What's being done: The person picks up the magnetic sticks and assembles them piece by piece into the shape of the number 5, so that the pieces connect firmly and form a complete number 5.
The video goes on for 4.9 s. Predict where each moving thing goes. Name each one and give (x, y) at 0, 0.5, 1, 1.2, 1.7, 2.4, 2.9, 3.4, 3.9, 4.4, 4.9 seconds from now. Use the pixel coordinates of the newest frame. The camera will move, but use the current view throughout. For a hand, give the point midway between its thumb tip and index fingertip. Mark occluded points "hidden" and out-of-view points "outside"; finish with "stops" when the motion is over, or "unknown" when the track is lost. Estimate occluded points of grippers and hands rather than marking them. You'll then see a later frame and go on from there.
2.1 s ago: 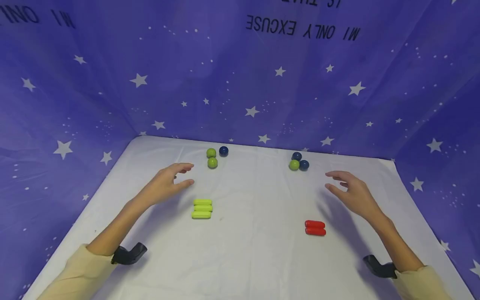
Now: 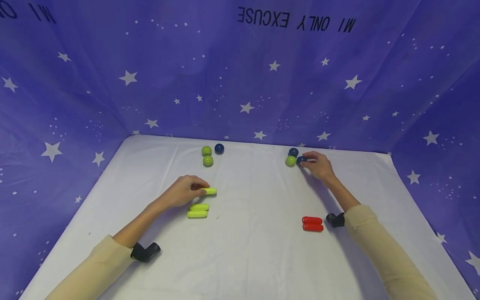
yellow-green magnetic stick: (209, 192) (220, 183) (227, 179) (229, 178) (234, 175) (245, 174) (250, 175) stops
dark blue magnetic ball: (301, 161) (303, 164) (300, 166) (296, 167) (284, 171) (272, 175) (267, 176) stops
left hand: (205, 191) (217, 182) (225, 179) (227, 178) (232, 175) (243, 174) (249, 175) (251, 173) (236, 162) (207, 157) (208, 160)
right hand: (303, 159) (305, 162) (301, 166) (298, 167) (286, 171) (272, 175) (268, 176) stops

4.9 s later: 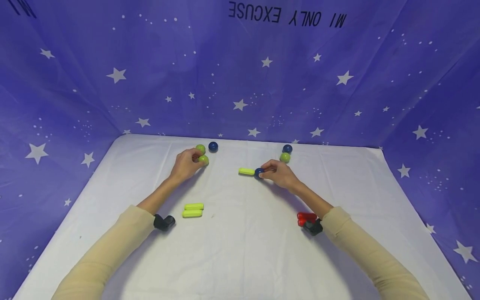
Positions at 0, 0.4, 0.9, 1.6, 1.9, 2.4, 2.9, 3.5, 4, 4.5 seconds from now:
green magnetic ball: (203, 161) (215, 164) (229, 169) (234, 171) stops
yellow-green magnetic stick: (193, 207) (193, 207) (193, 207) (193, 207) (193, 207) (193, 207) (193, 207) (196, 206) (210, 191) (229, 182)
left hand: (202, 159) (213, 163) (228, 168) (232, 170) (230, 169) (214, 172) (196, 198) (194, 207) (208, 190) (227, 182)

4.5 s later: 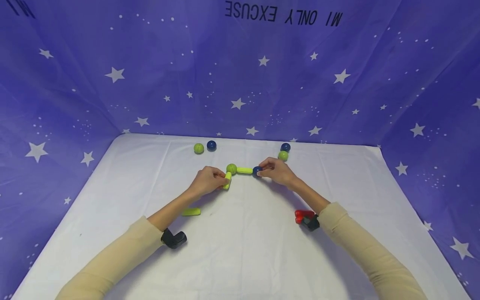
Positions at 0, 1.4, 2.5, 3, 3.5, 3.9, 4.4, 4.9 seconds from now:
green magnetic ball: (283, 156) (283, 156) (282, 156) (266, 163) (234, 188) (228, 193) stops
left hand: (226, 180) (230, 166) stops
right hand: (258, 171) (258, 171) (284, 154) (267, 164) (234, 188) (229, 194) (254, 195) (296, 207)

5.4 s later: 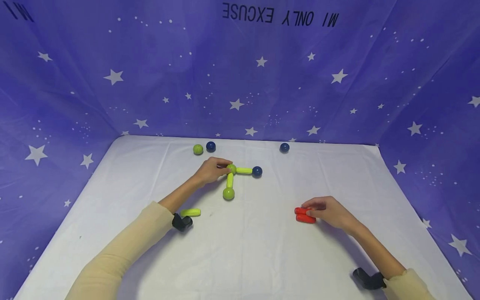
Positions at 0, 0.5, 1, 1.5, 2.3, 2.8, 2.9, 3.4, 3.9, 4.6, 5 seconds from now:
red magnetic stick: (304, 211) (294, 204) (267, 196) (248, 196) (242, 195) stops
dark blue magnetic ball: (284, 148) (284, 148) (284, 148) (284, 148) (284, 148) (284, 148) (284, 148) (284, 148) (284, 148) (284, 152) (273, 164)
left hand: (230, 167) (229, 167) (229, 167) (229, 167) (228, 194) stops
right hand: (304, 212) (294, 204) (267, 197) (247, 197) (242, 195) (243, 191) (247, 187) (276, 153) (284, 146) (284, 150) (274, 164)

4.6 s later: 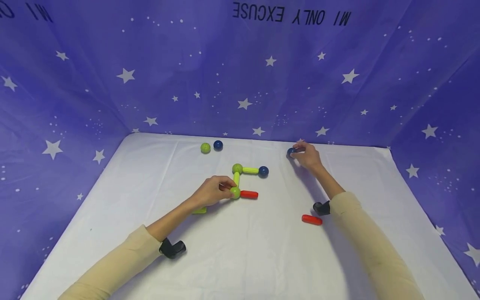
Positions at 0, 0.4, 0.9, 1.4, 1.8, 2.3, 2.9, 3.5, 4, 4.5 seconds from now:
dark blue magnetic ball: (292, 152) (280, 165) (265, 190) stops
red magnetic stick: (312, 220) (312, 220) (312, 220) (312, 220) (312, 220) (311, 219) (292, 215) (267, 209) stops
right hand: (292, 151) (281, 164) (265, 191) (264, 194) (277, 198) (306, 220) (293, 216) (266, 212) (265, 211) (263, 194)

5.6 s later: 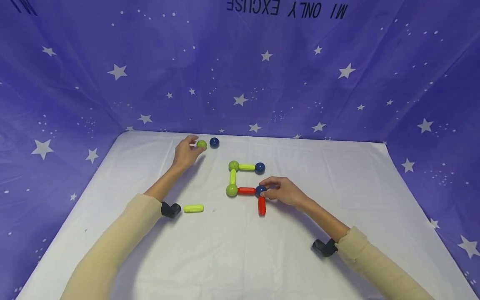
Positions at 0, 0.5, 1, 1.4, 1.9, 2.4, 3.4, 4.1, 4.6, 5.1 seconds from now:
green magnetic ball: (202, 145) (202, 146) (228, 170) (252, 211) (260, 223) stops
yellow-green magnetic stick: (193, 208) (193, 208) (193, 208) (193, 208) (193, 208) (193, 208) (193, 208) (195, 209) (195, 209) (230, 215)
left hand: (199, 143) (200, 143) (226, 171) (251, 213) (259, 225) (260, 225) (259, 225) (204, 204) (191, 212) (225, 218)
right hand: (259, 191) (259, 191) (260, 191) (259, 192) (259, 192) (260, 192) (264, 222) stops

